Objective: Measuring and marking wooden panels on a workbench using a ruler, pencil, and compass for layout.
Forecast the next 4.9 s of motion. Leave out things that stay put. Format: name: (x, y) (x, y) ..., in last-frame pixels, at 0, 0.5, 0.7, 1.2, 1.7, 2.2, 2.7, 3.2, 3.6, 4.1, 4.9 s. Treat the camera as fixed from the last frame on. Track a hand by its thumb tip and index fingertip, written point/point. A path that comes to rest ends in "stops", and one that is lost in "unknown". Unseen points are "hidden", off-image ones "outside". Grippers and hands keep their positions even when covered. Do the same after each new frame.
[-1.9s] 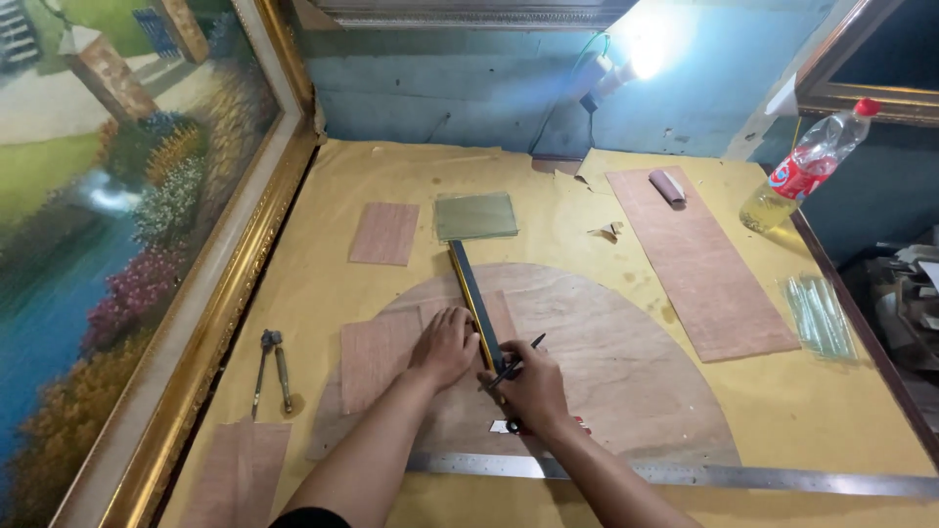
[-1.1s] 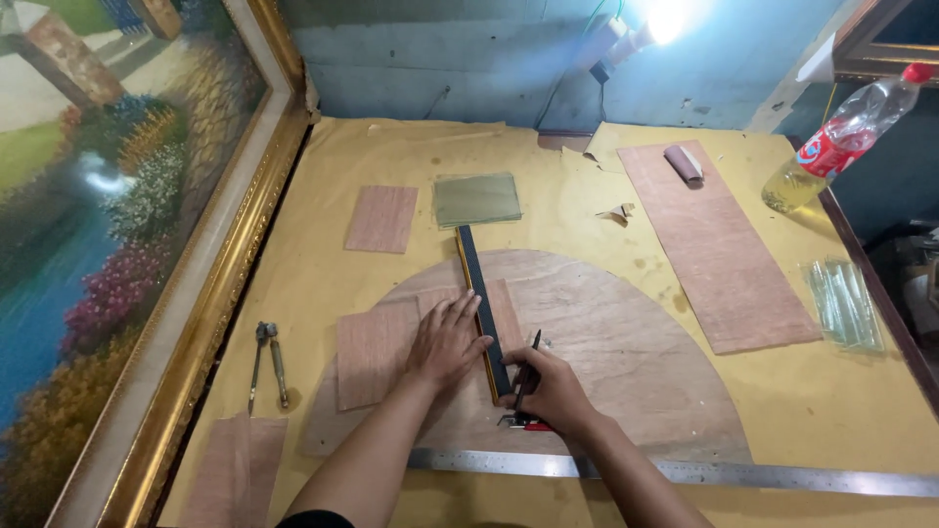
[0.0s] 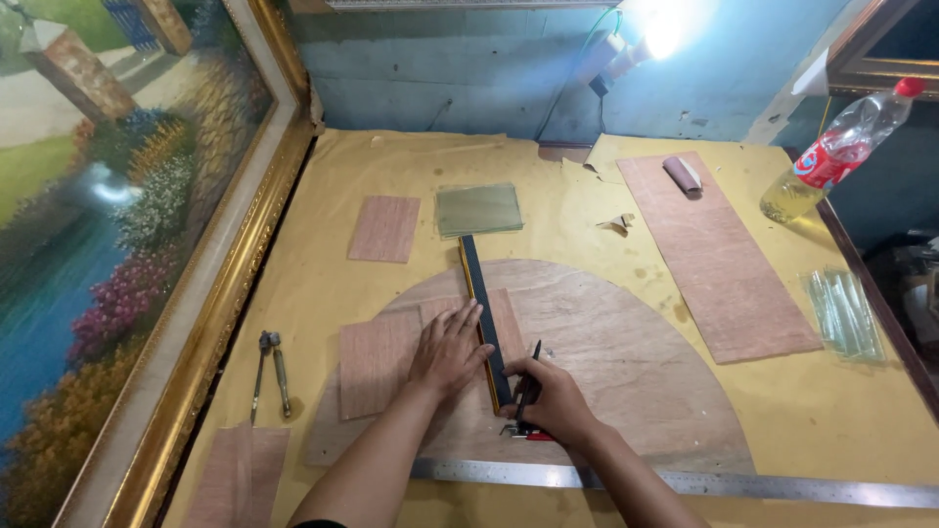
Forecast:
black pencil: (528, 377) (529, 377) (530, 378) (529, 378) (530, 379) (601, 358) (628, 385) stops
red utility knife: (543, 434) (543, 434) (543, 434) (543, 434) (543, 434) (543, 434) (569, 424) (564, 366) (559, 360) (511, 301) (503, 327)
left hand: (492, 344)/(479, 305) (492, 345)/(479, 306) (492, 345)/(480, 305) (494, 345)/(480, 305) (499, 350)/(480, 305) (506, 388)/(483, 307) (508, 387)/(485, 308) (508, 390)/(483, 306) (507, 387)/(484, 306) (488, 376)/(484, 304) (492, 385)/(488, 311)
right hand: (502, 416)/(505, 375) (502, 415)/(506, 375) (503, 416)/(506, 376) (502, 416)/(506, 375) (503, 415)/(506, 376) (590, 369)/(597, 344) (563, 433)/(567, 419) (559, 378)/(567, 379) (551, 370)/(557, 364) (518, 310)/(513, 290) (511, 336)/(502, 310)

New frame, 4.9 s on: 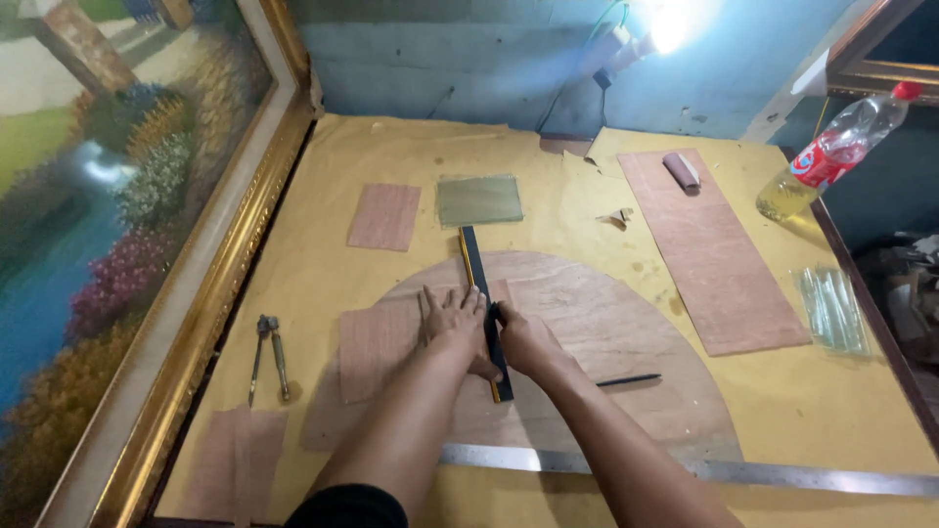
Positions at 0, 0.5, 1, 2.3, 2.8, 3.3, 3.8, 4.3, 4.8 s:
black and yellow straightedge: (484, 309) (483, 312) (482, 312) (479, 311) (556, 294) stops
red utility knife: (499, 317) (514, 387) (516, 286) (515, 350) (603, 324) (621, 339) stops
small plywood panel: (461, 326) (461, 326) (461, 326) (461, 326) (461, 344) (459, 348) (448, 361) (480, 341) (361, 340)
narrow plywood strip: hidden hidden hidden hidden hidden hidden hidden (523, 334) (532, 357)
left hand: (488, 374)/(485, 301) (502, 383)/(484, 298) (492, 377)/(482, 301) (491, 372)/(471, 316) (460, 383)/(453, 354) (466, 354)/(431, 347) (441, 366)/(405, 345) (470, 345)/(455, 331) (355, 346)/(320, 328)
right hand: (507, 326)/(498, 301) (534, 404)/(510, 367) (521, 296)/(517, 271) (493, 385)/(517, 367) (581, 365)/(607, 341) (500, 366)/(508, 361) (487, 358)/(517, 341) (507, 356)/(509, 332) (509, 353)/(525, 340)

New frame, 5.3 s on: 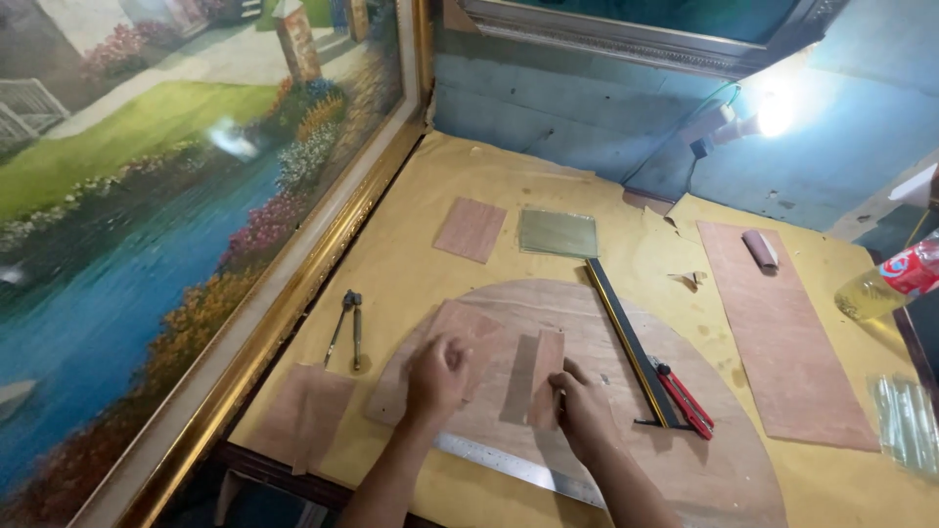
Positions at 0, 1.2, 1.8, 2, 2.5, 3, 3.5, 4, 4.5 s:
small plywood panel: (461, 346) (451, 350) (497, 350) (522, 365) (530, 355) (529, 354) (546, 342) (547, 308) (471, 219)
small plywood panel: (456, 351) (456, 351) (497, 346) (523, 361) (533, 353) (530, 354) (547, 342) (547, 310) (471, 221)
narrow plywood strip: (546, 378) (295, 400) stops
left hand: (467, 350)/(460, 341) (364, 371)/(365, 348) (456, 353)/(459, 347) (478, 364)/(488, 348) (490, 371)/(496, 369) (491, 365)/(490, 350) (493, 342)/(488, 329) stops
right hand: (555, 380)/(543, 358) (487, 398)/(487, 378) (523, 375)/(517, 363) (550, 387)/(546, 371) (561, 394)/(555, 379) (562, 392)/(556, 383) (576, 383)/(576, 366) (565, 341)/(566, 331) (483, 238)/(492, 233)

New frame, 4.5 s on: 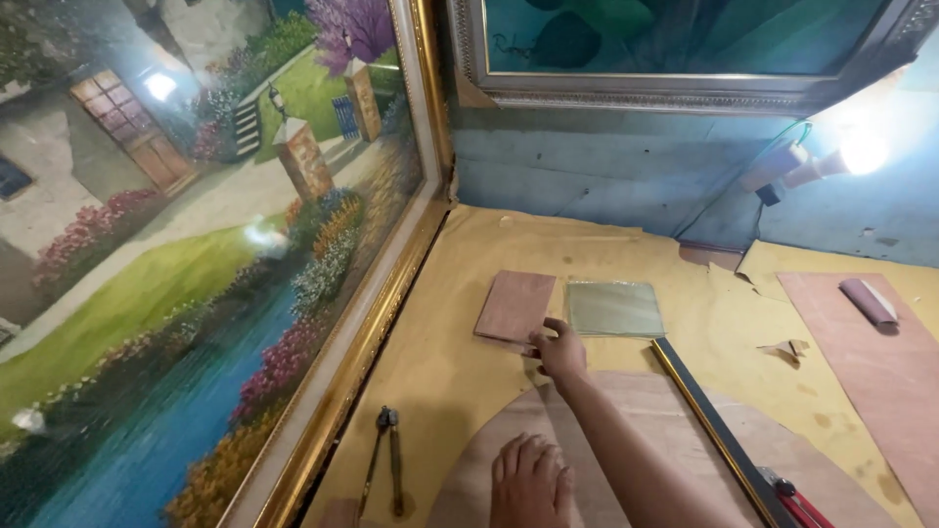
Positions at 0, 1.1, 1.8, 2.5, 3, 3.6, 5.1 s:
long plywood board: (891, 396) (891, 396) (891, 396) (891, 396) (902, 407) (890, 408) (738, 465)
left hand: (570, 476)/(559, 453) (578, 487)/(561, 451) outside/(610, 495) outside (741, 515)/(726, 508) outside (591, 409)/(572, 460)
right hand: (535, 334)/(543, 323) outside/(669, 510) outside outside outside outside (916, 459)/outside

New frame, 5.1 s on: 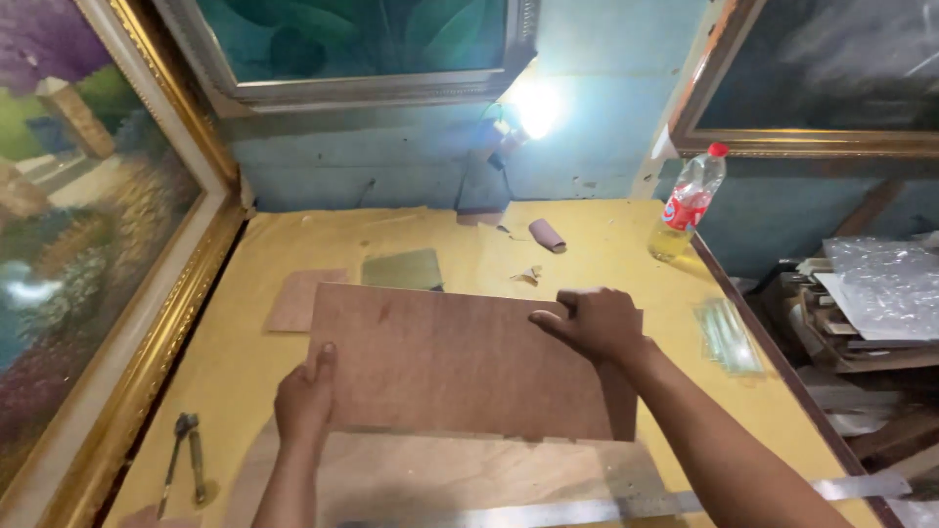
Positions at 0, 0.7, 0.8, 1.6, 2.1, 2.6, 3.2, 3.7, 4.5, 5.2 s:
black and yellow straightedge: hidden (532, 351) (554, 350) (568, 362) stops
black pencil: (537, 430) (537, 430) (537, 430) (537, 430) (537, 430) (537, 430) (537, 430) (532, 385) (465, 431) (455, 442)
long plywood board: (472, 364) (352, 385) (382, 385) (390, 376) (397, 373) stops
long steel ruler: (631, 506) (631, 506) (631, 506) (594, 511) (610, 480) (630, 473) (618, 472) (619, 473) stops
left hand: (328, 347)/(327, 394) (187, 453)/(217, 465) (240, 460)/(262, 463) (365, 488)/outside (284, 463)/(283, 456) (361, 490)/(306, 471) (355, 470)/(306, 473) stops
right hand: (533, 315)/(579, 326) (549, 383)/(554, 363) (576, 386)/(581, 365) outside/(470, 512) (523, 496)/(502, 465) (521, 488)/(516, 465) (504, 496)/(498, 468) (524, 409)/(531, 412) (437, 439)/(435, 437) (424, 452)/(430, 454)

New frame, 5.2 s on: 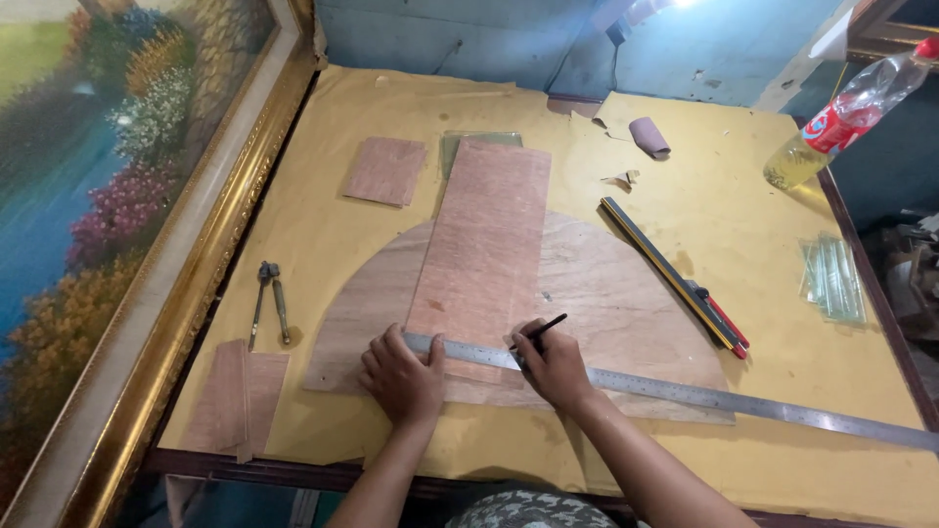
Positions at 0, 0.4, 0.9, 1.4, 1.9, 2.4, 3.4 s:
black pencil: (538, 331) (537, 333) (569, 339) (590, 343) (602, 318) (582, 320) (564, 327)
long plywood board: (484, 254) (484, 254) (484, 254) (484, 254) (476, 287) (464, 334) (459, 340)
long steel ruler: (678, 393) (678, 394) (682, 396) (696, 378) (695, 362) (680, 357) (654, 345)
left hand: (440, 343)/(399, 329) (439, 344)/(398, 330) (439, 345)/(397, 330) (431, 333)/(407, 322) (501, 369)/(485, 324) (480, 336)/(456, 301) (432, 285)/(395, 288)
right hand: (511, 335)/(515, 338) (512, 335)/(516, 336) (560, 335)/(555, 329) (595, 345)/(586, 347) (581, 327)/(585, 302) (562, 326)/(566, 302) (544, 325)/(548, 313)

